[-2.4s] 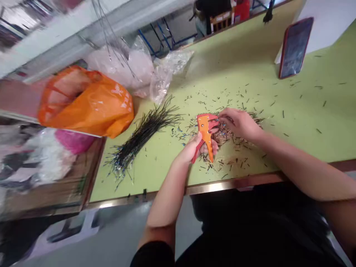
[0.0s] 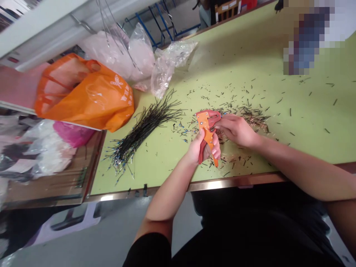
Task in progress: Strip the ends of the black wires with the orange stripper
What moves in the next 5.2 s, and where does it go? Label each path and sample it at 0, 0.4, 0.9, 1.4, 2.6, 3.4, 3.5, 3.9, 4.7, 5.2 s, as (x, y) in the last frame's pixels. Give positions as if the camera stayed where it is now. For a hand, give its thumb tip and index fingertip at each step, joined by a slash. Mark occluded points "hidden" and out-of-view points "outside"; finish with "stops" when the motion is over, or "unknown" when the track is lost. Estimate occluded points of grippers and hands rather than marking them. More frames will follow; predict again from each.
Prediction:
orange and red wire stripper: (206, 131) (207, 131) (204, 126) (208, 129) (208, 129) (209, 131) (209, 131) (209, 130) (187, 125) (206, 132)
short black wire piece: (214, 128) (215, 129) (215, 118) (219, 114) (225, 116) (223, 117) (223, 118) (221, 116) (232, 107) (215, 128)
left hand: (202, 123)/(213, 145) (203, 127)/(212, 147) (195, 115)/(212, 135) (200, 121)/(221, 133) (204, 127)/(216, 141) (207, 130)/(214, 144) (210, 131)/(214, 145) (214, 131)/(213, 144) (173, 115)/(193, 132) (195, 124)/(214, 144)
right hand: (217, 126)/(213, 130) (219, 127)/(212, 131) (219, 120)/(215, 124) (224, 114)/(220, 113) (230, 115)/(225, 118) (225, 118)/(227, 116) (225, 118)/(227, 116) (225, 116)/(220, 115) (238, 105)/(236, 105) (216, 128)/(217, 128)

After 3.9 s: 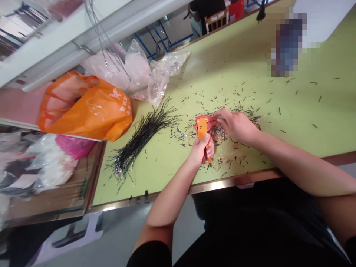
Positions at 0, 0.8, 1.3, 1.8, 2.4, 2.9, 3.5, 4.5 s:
orange and red wire stripper: (203, 133) (182, 129) (201, 135) (202, 135) (201, 134) (199, 130) (198, 129) (201, 131)
short black wire piece: (215, 119) (224, 109) (209, 130) (208, 132) (208, 131) (209, 122) (213, 114) (212, 117)
left hand: (208, 134)/(209, 146) (169, 121)/(188, 135) (189, 128)/(209, 146) (191, 129)/(209, 148) (189, 125)/(207, 147) (186, 120)/(206, 138) (201, 130)/(209, 127) (198, 128)/(212, 139)
right hand: (218, 119)/(214, 118) (229, 108)/(227, 108) (210, 130)/(211, 131) (208, 132)/(212, 128) (208, 132)/(211, 128) (213, 124)/(213, 123) (218, 115)/(213, 117) (216, 119)/(214, 120)

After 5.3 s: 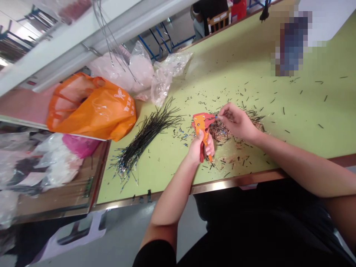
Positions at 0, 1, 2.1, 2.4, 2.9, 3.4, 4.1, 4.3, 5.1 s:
orange and red wire stripper: (201, 131) (204, 134) (198, 128) (194, 113) (198, 117) (211, 120) (206, 116) (209, 111) (201, 119)
short black wire piece: (217, 117) (209, 131) hidden hidden hidden hidden hidden hidden hidden
left hand: (200, 125)/(206, 144) (193, 124)/(212, 145) (196, 126)/(210, 125) (200, 118)/(196, 116) (203, 114)/(206, 113) (213, 111)/(215, 113) (204, 110)/(207, 113) (199, 120)/(199, 114) (215, 116)/(220, 118)
right hand: (221, 116)/(223, 116) (211, 131)/(214, 126) (226, 117)/(223, 119) (222, 118)/(218, 120) (221, 119)/(215, 119) (217, 121)/(215, 124) (216, 130)/(216, 129) (217, 123)/(216, 121) (216, 128)/(212, 125)

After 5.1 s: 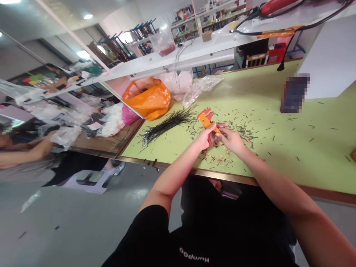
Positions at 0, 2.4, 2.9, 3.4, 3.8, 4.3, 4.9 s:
orange and red wire stripper: (207, 124) hidden (211, 127) (212, 129) (209, 126) (212, 131) (213, 131)
long black wire: hidden (213, 103) (273, 123) (279, 122) (243, 121) (255, 120) (254, 119)
right hand: (216, 134)/(214, 131) (197, 117)/(203, 118) (262, 109)/(257, 105) (271, 105)/(266, 102) (237, 116)/(235, 123) (245, 112)/(243, 126) (244, 113)/(245, 126)

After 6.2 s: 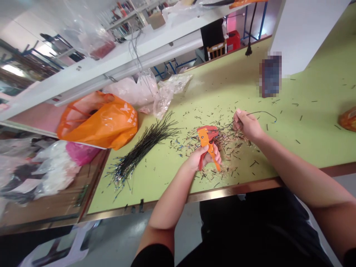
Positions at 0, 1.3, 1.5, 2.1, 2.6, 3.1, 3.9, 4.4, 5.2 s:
long black wire: (246, 114) (245, 114) (243, 117) (245, 116) (247, 115) (252, 113) (237, 122) (247, 126) (235, 133)
left hand: (208, 146)/(215, 154) (209, 145)/(214, 154) (210, 145)/(214, 155) (212, 146)/(215, 156) (208, 145)/(213, 155) (209, 146)/(215, 157) (216, 143)/(213, 156) (209, 137)/(209, 154) (200, 141)/(213, 158)
right hand: (235, 107)/(236, 122) (236, 108)/(239, 122) (233, 111)/(236, 125) (235, 110)/(235, 124) (237, 110)/(237, 125) (239, 109)/(239, 124) (223, 125)/(222, 130) (222, 126)/(223, 136) (218, 136)/(220, 145)

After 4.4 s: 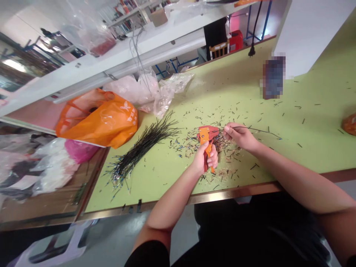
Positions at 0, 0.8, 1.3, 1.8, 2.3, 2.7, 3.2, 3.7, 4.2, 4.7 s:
orange and red wire stripper: (206, 143) (207, 147) (206, 148) (207, 145) (202, 136) (208, 143) (208, 144) (207, 143) (207, 144) (205, 145)
long black wire: (248, 128) (236, 135) (235, 138) (237, 137) (249, 137) (246, 138) (244, 139) (245, 144) (247, 139) (241, 139)
left hand: (210, 139)/(209, 155) (200, 142)/(213, 160) (197, 138)/(211, 162) (194, 135)/(209, 157) (202, 138)/(210, 143) (202, 141)/(217, 153) (206, 140)/(214, 158) (206, 140)/(211, 157) (185, 135)/(208, 154) (192, 137)/(211, 156)
right hand: (223, 128)/(224, 138) (219, 138)/(220, 147) (215, 141)/(218, 148) (212, 137)/(216, 144) (223, 125)/(225, 132) (220, 129)/(223, 137) (220, 130)/(224, 140) (220, 128)/(225, 139) (233, 118)/(233, 132) (218, 134)/(220, 145)

